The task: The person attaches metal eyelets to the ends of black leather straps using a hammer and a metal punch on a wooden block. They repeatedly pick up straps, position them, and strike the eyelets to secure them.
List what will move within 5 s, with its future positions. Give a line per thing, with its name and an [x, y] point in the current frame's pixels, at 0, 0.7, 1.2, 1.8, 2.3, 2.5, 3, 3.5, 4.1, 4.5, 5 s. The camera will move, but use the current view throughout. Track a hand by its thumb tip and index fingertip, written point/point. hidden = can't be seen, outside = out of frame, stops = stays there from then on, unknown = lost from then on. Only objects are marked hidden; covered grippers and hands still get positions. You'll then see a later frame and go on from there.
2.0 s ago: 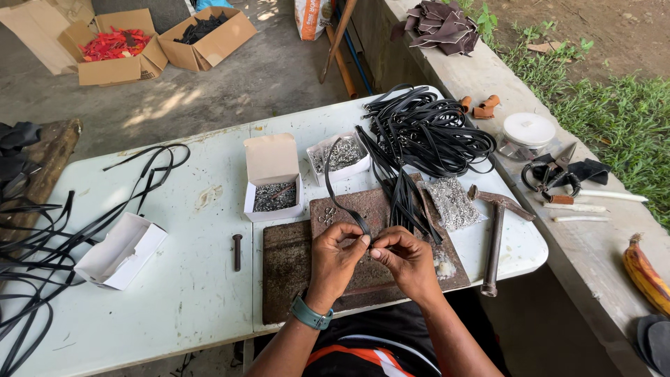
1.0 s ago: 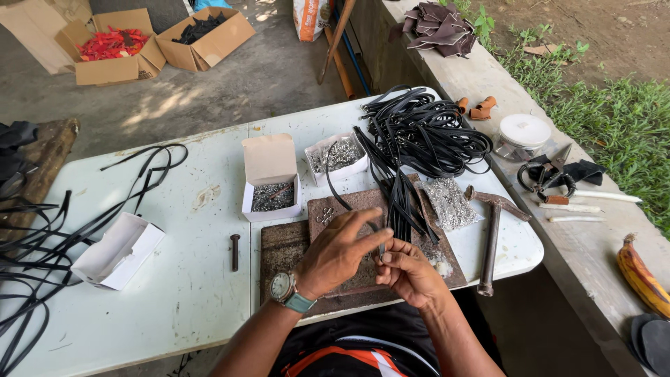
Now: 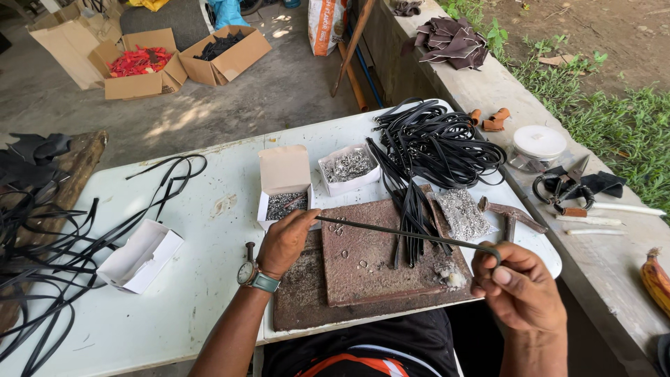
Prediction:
black leather strap: [403, 234] [377, 232] [363, 231] [392, 219] [392, 219] [392, 219] [395, 220] [396, 221] [399, 223] [386, 216] [392, 224]
small metal ring: [363, 264] hidden hidden hidden [368, 251] [371, 250] [372, 249] [371, 248] [369, 246] [365, 246] hidden
left hand: [312, 223]/[318, 210] [367, 264]/[371, 257] [367, 263]/[365, 261] [364, 263]/[360, 261] [363, 252]/[366, 245] [365, 252]/[366, 245] [365, 249]/[366, 245] [367, 248]/[363, 244] [367, 253]/[363, 246] [362, 248]/[354, 243] [370, 260]/[367, 248]
right hand: [502, 269]/[491, 262] [382, 267]/[377, 262] [376, 263]/[372, 257] [389, 246]/[386, 242] [393, 243]/[389, 239] [394, 243]/[390, 241] [394, 243]/[387, 239] [376, 256]/[374, 254] [385, 249]/[385, 240] [379, 263]/[380, 255] [382, 263]/[385, 253]

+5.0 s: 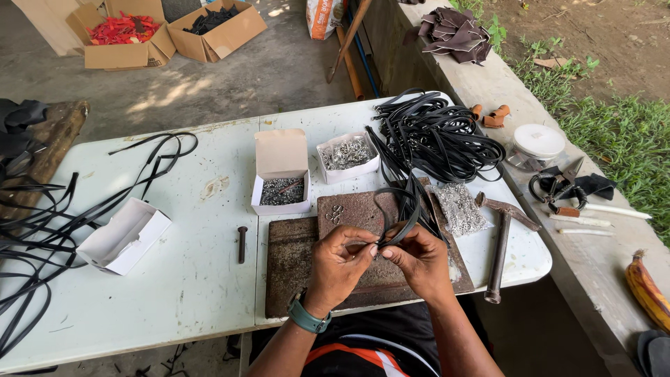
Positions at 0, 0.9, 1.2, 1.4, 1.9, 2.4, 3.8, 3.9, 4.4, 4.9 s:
black leather strap: [398, 213] [409, 220] [400, 222] [397, 224] [361, 242] [339, 259] [343, 239] [342, 236] [338, 265] [341, 268]
left hand: [374, 248]/[371, 236] [381, 250]/[381, 243] [368, 244]/[368, 235] [374, 259]/[366, 232] [343, 259]/[342, 249] [286, 278]/[288, 272] [296, 269]/[282, 271] [297, 270]/[281, 275] [297, 278]/[282, 276] [298, 281]/[277, 280]
right hand: [386, 252]/[389, 241] [394, 245]/[405, 232] [384, 240]/[391, 235] [380, 240]/[391, 234] [383, 243]/[385, 240] [387, 245]/[362, 230] [310, 282]/[298, 267] [313, 285]/[301, 275] [294, 183]/[302, 183] [294, 189]/[296, 186]

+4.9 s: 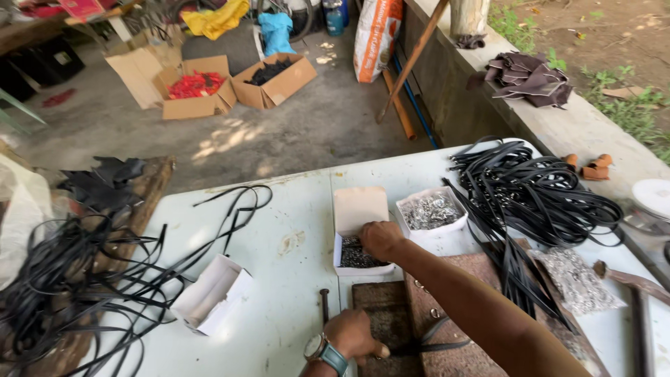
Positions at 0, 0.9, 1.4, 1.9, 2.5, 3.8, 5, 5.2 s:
black leather strap: [431, 340] [410, 335] [453, 314] [456, 315] [460, 318] [421, 330] [426, 330] [426, 325]
hammer: [639, 319] [639, 319] [639, 319] [639, 319] [639, 319] [632, 311] [641, 306] [636, 252]
metal punch: [325, 306] [325, 306] [325, 306] [325, 306] [325, 306] [352, 325] [375, 338] [376, 334]
left hand: [384, 355]/[360, 351] [386, 342]/[365, 350] [384, 341]/[363, 340] [380, 343]/[363, 333] [383, 350]/[372, 351] [363, 333]/[362, 326] [384, 343]/[379, 332] [384, 342]/[378, 332]
right hand: [367, 245]/[368, 242] [389, 330]/[384, 326] [392, 343]/[385, 329] [391, 342]/[385, 327] [391, 338]/[384, 331] [590, 291]/[635, 279] [622, 245]/[629, 241] [549, 244]/[555, 236]

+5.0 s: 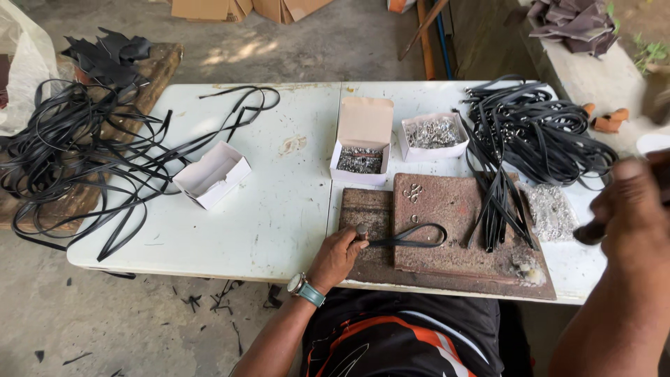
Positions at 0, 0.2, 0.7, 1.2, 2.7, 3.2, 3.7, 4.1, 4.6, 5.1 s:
black leather strap: [406, 239] [407, 236] [397, 245] [397, 245] [444, 236] [453, 253] [457, 245] [450, 246] [493, 235] hidden
hammer: [618, 215] [638, 159] [525, 212] [606, 254] [582, 255] stops
metal punch: [360, 232] [361, 230] [345, 233] [316, 221] [322, 203] stops
small metal ring: hidden hidden hidden hidden [417, 228] [426, 246] [429, 237] [426, 237] hidden hidden
left hand: [367, 241]/[364, 231] [366, 240]/[362, 232] [354, 238]/[350, 231] [320, 214]/[311, 212] [430, 240]/[427, 219] [434, 252]/[441, 237] [428, 240]/[429, 231] [428, 238]/[431, 232] [435, 255]/[436, 233] [412, 261]/[410, 241]
right hand: [621, 167]/[628, 167] [550, 161]/[559, 154] [515, 237]/[532, 212] [595, 253]/[629, 239] [434, 242]/[430, 225] [449, 260]/[442, 239] [446, 249]/[442, 233] [441, 251]/[439, 235] [528, 255]/[520, 238] [531, 172]/[564, 125]

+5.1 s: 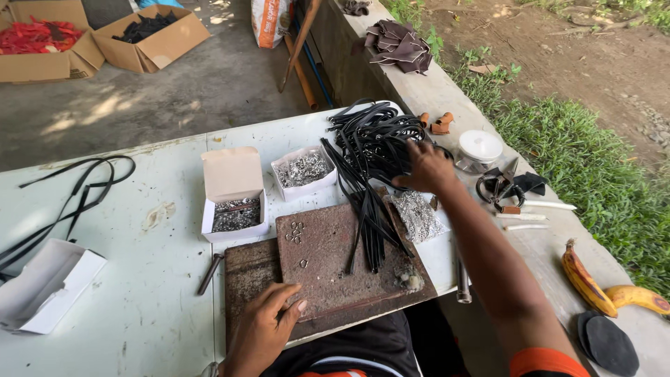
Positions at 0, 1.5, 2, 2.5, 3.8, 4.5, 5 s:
black leather strap: hidden hidden hidden [363, 233] [359, 227] [338, 224] [335, 223]
pile of black looped straps: [382, 141] [408, 153] stops
right hand: [399, 185]/[412, 139] [356, 135]/[368, 126] [430, 131]/[432, 132] [433, 120]/[433, 107] [419, 204]/[425, 199] [345, 291]/[348, 288] [353, 291]/[348, 284]

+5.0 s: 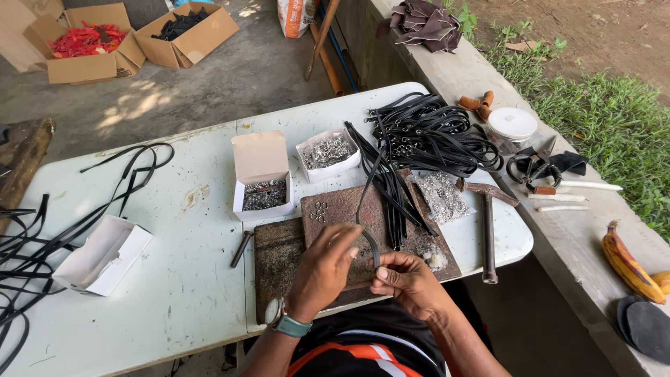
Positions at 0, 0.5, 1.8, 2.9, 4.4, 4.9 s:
black leather strap: [362, 204] [399, 267] [371, 231] [393, 215] [367, 209] [365, 213]
small metal ring: [330, 241] [330, 241] [330, 241] hidden hidden [344, 248]
left hand: [356, 249]/[362, 233] [380, 255]/[389, 240] [354, 276]/[357, 279] [320, 234]/[320, 236] [343, 240]/[342, 234] [346, 253]/[345, 241]
right hand: [382, 269]/[377, 263] [430, 304]/[424, 300] [363, 277]/[358, 275] [373, 249]/[372, 246] [352, 241]/[352, 237] [350, 246]/[351, 241]

